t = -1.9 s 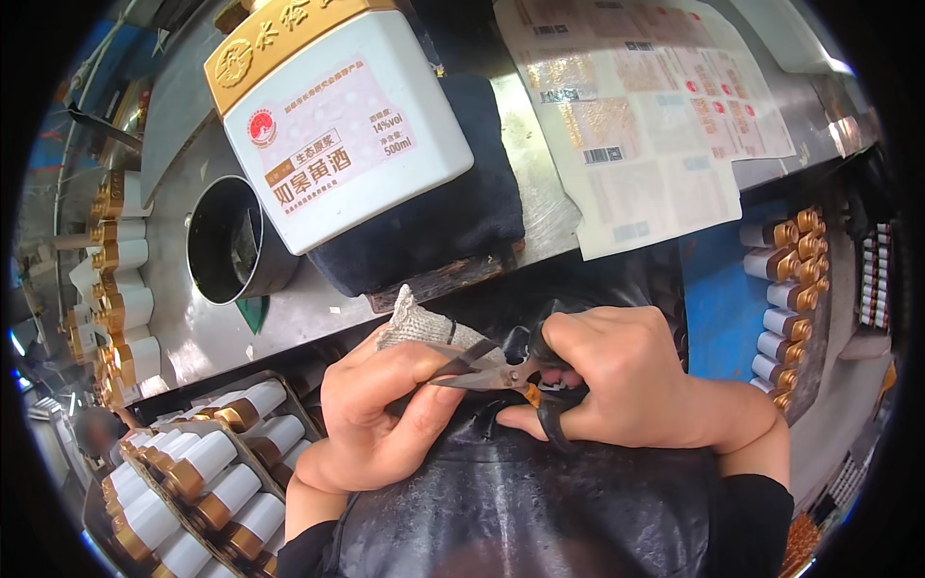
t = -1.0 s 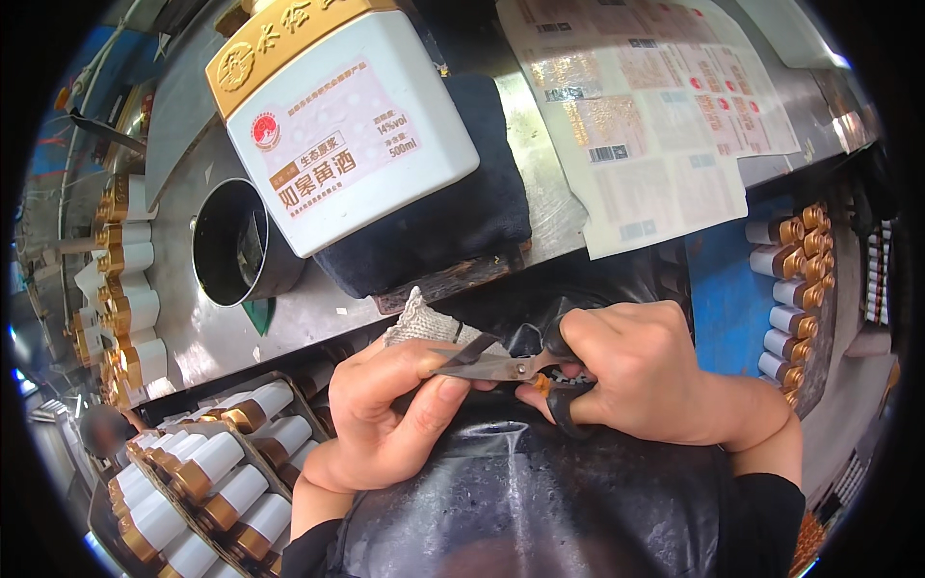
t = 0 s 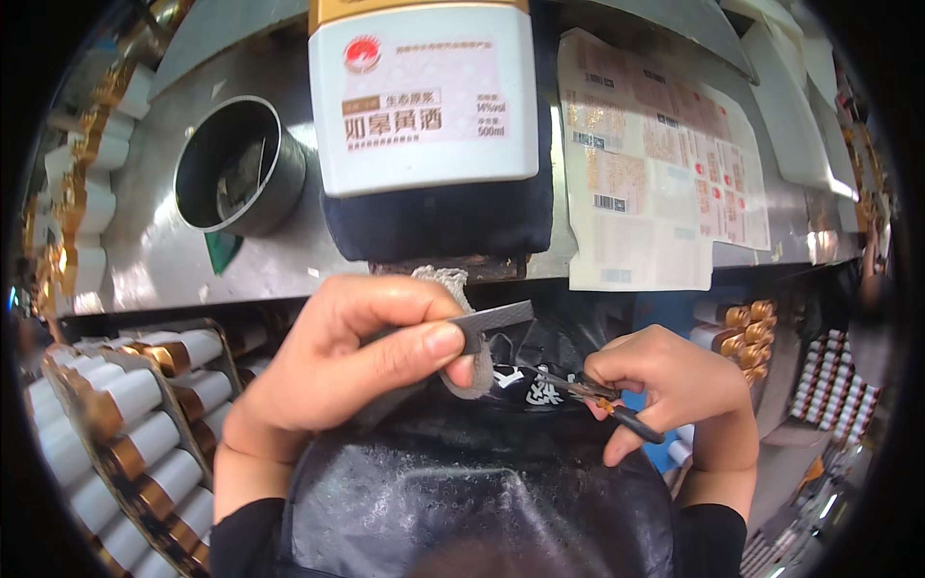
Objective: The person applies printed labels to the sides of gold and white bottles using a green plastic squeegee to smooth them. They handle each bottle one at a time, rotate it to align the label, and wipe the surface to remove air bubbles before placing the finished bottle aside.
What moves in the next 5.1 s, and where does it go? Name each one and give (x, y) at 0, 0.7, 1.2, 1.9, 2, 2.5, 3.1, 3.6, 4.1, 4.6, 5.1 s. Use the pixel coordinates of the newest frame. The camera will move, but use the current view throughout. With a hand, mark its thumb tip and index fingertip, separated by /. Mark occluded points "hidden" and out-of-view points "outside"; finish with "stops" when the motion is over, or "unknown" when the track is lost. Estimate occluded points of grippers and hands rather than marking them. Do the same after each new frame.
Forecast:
black-handled scissors: (593, 394) (580, 409) (567, 413) (666, 211) (666, 200) (667, 187) stops
black strip gauge with green ring: (474, 325) (469, 387) (461, 373) (468, 326) (475, 332) (507, 329) (503, 345) (520, 412) (499, 356) (475, 372) (432, 292)
left hand: (459, 336)/(464, 372) (462, 393)/(454, 423) (454, 388)/(447, 414) (451, 334)/(480, 369) (459, 341)/(488, 368) (488, 349)/(496, 361) (488, 362)/(495, 385) (515, 416)/(499, 433) (481, 328)/(481, 389) (475, 312)/(472, 375) (442, 317)/(480, 284)
right hand: (594, 462)/(616, 403) (604, 485)/(608, 433) (561, 472)/(588, 437) (664, 245)/(687, 223) (675, 229)/(691, 207) (520, 350)/(504, 314) (511, 352)/(523, 344) (550, 268)/(560, 268) (529, 353)/(520, 298) (528, 320)/(513, 325) (513, 416)/(544, 405)

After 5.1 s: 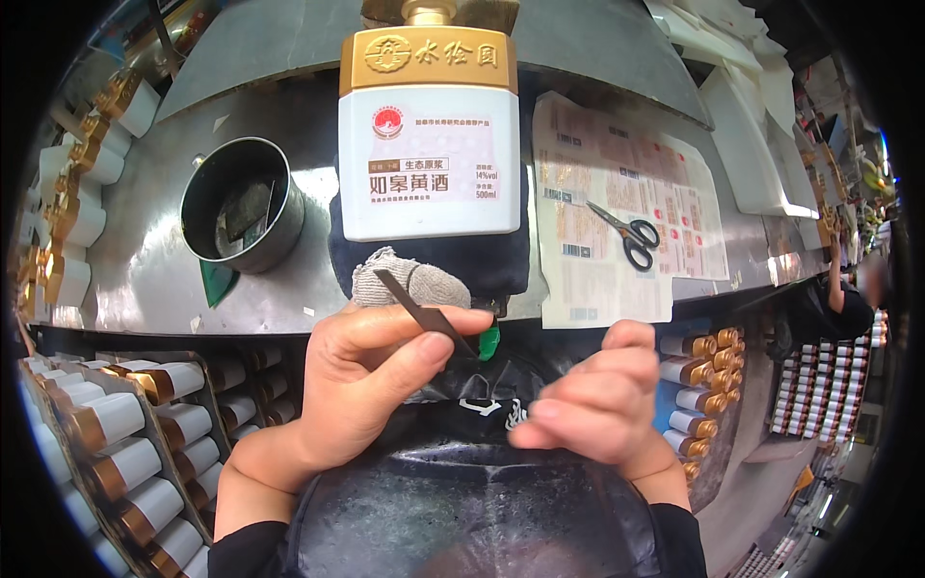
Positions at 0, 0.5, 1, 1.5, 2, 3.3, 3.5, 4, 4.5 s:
black strip gauge with green ring: (437, 321) (448, 300) (486, 292) (484, 294) (486, 289) (492, 297) stops
left hand: (446, 340)/(474, 315) (460, 318)/(459, 314) (420, 303)/(432, 251) (415, 284)/(477, 251) (385, 260)/(438, 204) (419, 273)/(484, 253) (419, 275)/(486, 255) (424, 288)/(486, 265) (422, 286)/(487, 263)
right hand: (503, 427)/(530, 412) (464, 349)/(495, 337) (486, 322)/(476, 313) (477, 321)/(480, 316) (477, 323)/(478, 314) (480, 324)/(486, 316) (483, 329)/(489, 319) stops

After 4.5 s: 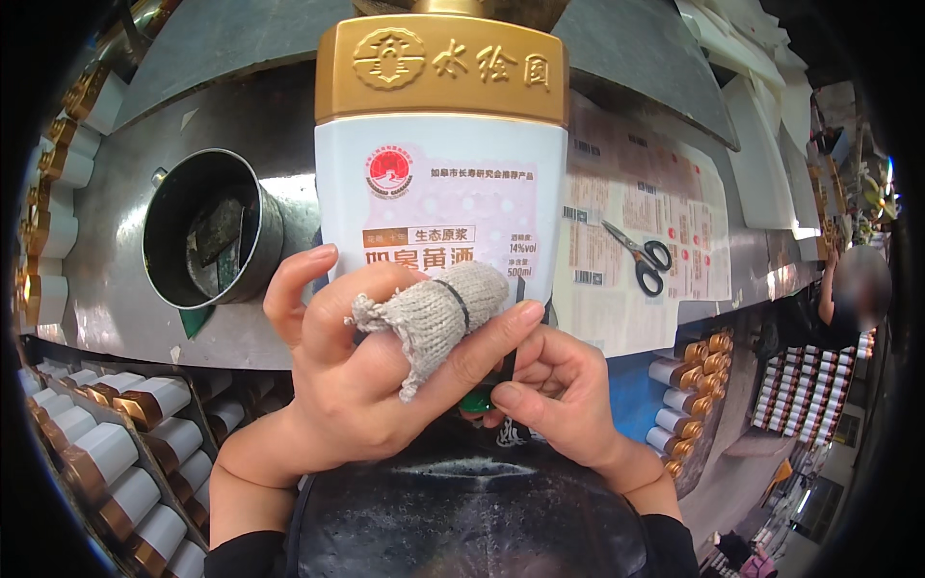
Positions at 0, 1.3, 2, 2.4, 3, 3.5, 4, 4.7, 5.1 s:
black-handled scissors: (639, 254) (639, 254) (638, 249) (674, 295) (547, 461) (543, 466) (547, 459) (593, 484) (571, 490)
black strip gauge with green ring: (507, 358) (511, 452) (496, 413) (523, 401) (497, 426) (497, 430) (505, 436) (488, 472) (474, 484)
left hand: (426, 344)/(505, 328) (479, 447)/(519, 400) (511, 444)/(511, 440) (525, 425)/(525, 419) (497, 444)/(488, 442) (495, 445)/(491, 442) (493, 442)/(497, 461) (483, 456)/(464, 498) (479, 468)/(455, 510)
right hand: (493, 394)/(498, 376) (520, 481)/(476, 472) (662, 276)/(677, 244) (677, 322)/(676, 309) (528, 506)/(546, 474) (523, 503)/(546, 479) (529, 489)/(562, 469) (599, 536)/(597, 501) (578, 538)/(592, 506)

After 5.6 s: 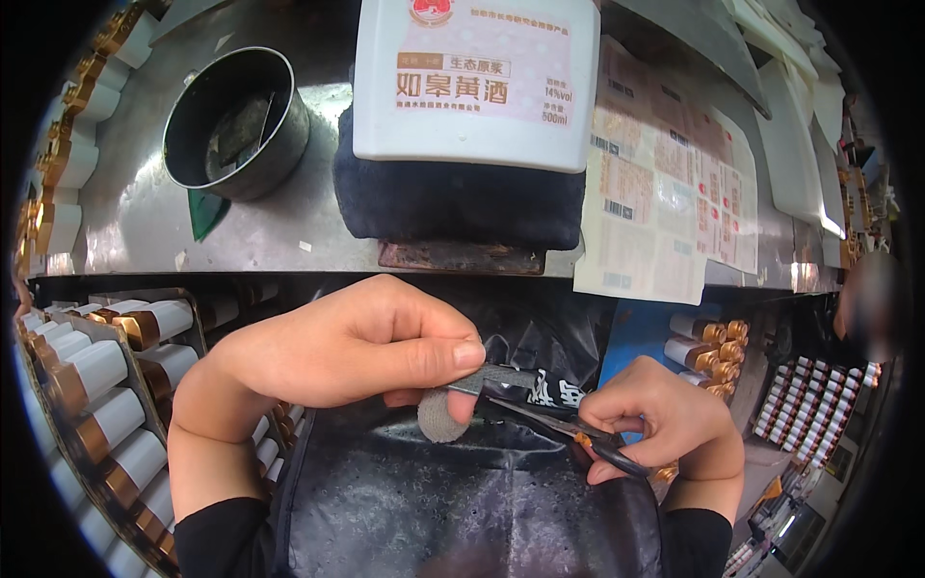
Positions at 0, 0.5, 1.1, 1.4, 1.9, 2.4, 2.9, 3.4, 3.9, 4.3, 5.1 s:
black-handled scissors: (581, 433) (575, 427) (560, 417) (562, 421) (614, 444) (548, 406) (537, 398) (538, 393) (598, 350) (652, 338) (683, 208)
black strip gauge with green ring: (477, 380) (474, 381) (467, 369) (461, 376) (369, 301) (424, 339) (442, 335) (445, 331) (434, 325) (445, 321) (490, 312)
left hand: (488, 346)/(465, 415) (476, 359)/(445, 417) (478, 346)/(447, 408) (474, 352)/(438, 412) (351, 284)/(356, 344) (422, 363)/(434, 358) (450, 365)/(455, 350) (453, 364)/(451, 343) (433, 348)/(455, 352) (441, 356)/(484, 326) (517, 304)/(470, 240)
right hand: (580, 480)/(628, 437) (572, 471)/(627, 428) (566, 453)/(618, 427) (573, 461)/(614, 431) (596, 497)/(621, 454) (528, 482)/(548, 432) (515, 461)/(558, 426) (511, 442)/(560, 414) (618, 427)/(544, 414) (531, 408)/(553, 351) (691, 251)/(718, 225)

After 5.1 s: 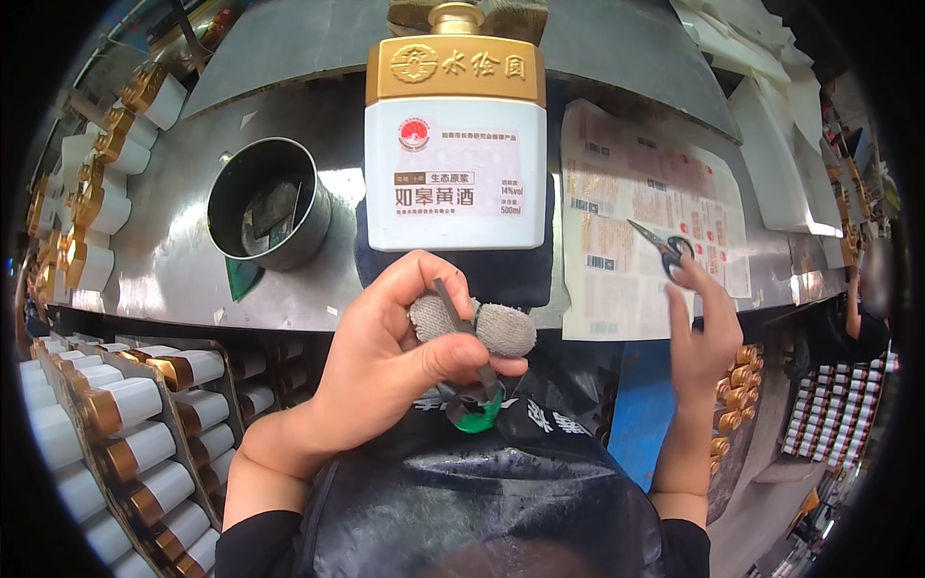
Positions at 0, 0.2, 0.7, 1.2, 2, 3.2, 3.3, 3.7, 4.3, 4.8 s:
black-handled scissors: (665, 250) (667, 231) stops
black strip gauge with green ring: (471, 354) (491, 355) (517, 406) (487, 357) (474, 327) (525, 290) (524, 289) (517, 289) (512, 300) (511, 300)
left hand: (486, 346)/(457, 303) (489, 326)/(453, 316) (516, 405)/(476, 365) (496, 375)/(515, 367) (485, 346)/(479, 330) (351, 268)/(364, 253) (353, 268)/(366, 252) (409, 288)/(422, 252) (439, 283)/(509, 259) (442, 285)/(508, 259)
right hand: (666, 290)/(689, 262) (561, 456)/(606, 313) (578, 503)/(579, 516) (480, 443)/(458, 441) (509, 434)/(521, 420) (484, 333)/(481, 328) (484, 333)/(482, 331) (472, 332)/(466, 328) (480, 350)/(474, 310) (480, 351)/(470, 315)

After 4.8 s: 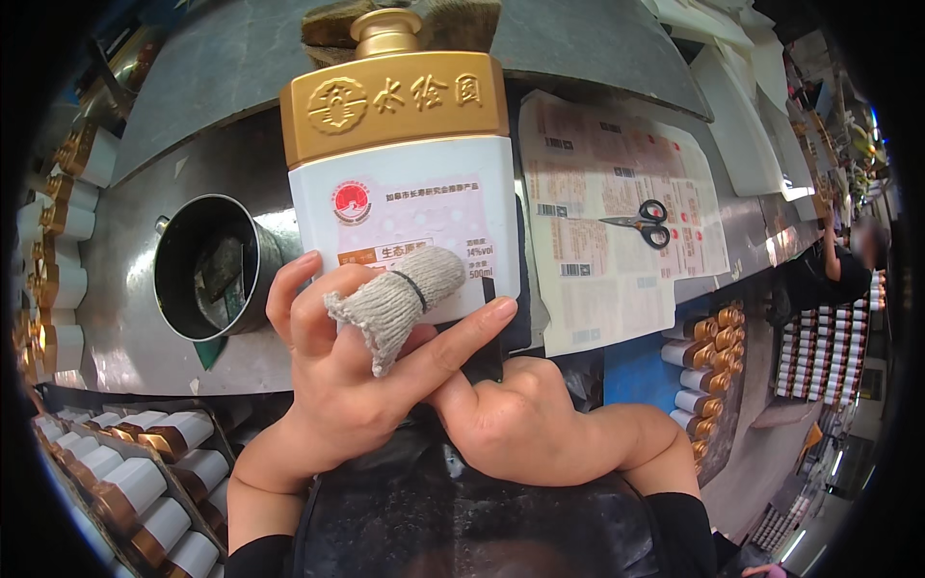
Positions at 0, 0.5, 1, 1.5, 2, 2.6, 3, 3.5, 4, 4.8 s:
black strip gauge with green ring: (488, 341) (656, 205) (620, 187) (710, 234) (694, 318) (625, 436) (707, 108) (566, 378) (512, 344) (453, 307)
green plastic squeegee: (210, 351) (210, 351) (210, 351) (210, 351) (203, 324) (454, 459) (577, 224) (445, 346) (547, 229) (358, 297)
left hand: (414, 344)/(481, 312) (342, 285)/(353, 213) (362, 283)/(361, 197) (169, 303)/(142, 271) (203, 325)/(187, 298) (439, 474)/(420, 429) (390, 296)/(304, 197) (326, 302)/(289, 197) (299, 299)/(276, 200) (231, 307)/(164, 267)
right hand: (464, 397)/(448, 364) (506, 279)/(498, 191) (488, 284)/(480, 182) (641, 273)/(631, 180) (606, 338)/(608, 313) (477, 477)/(434, 471) (592, 232)/(605, 157) (490, 262)/(444, 239) (572, 301)/(539, 297) (410, 393)/(372, 375)

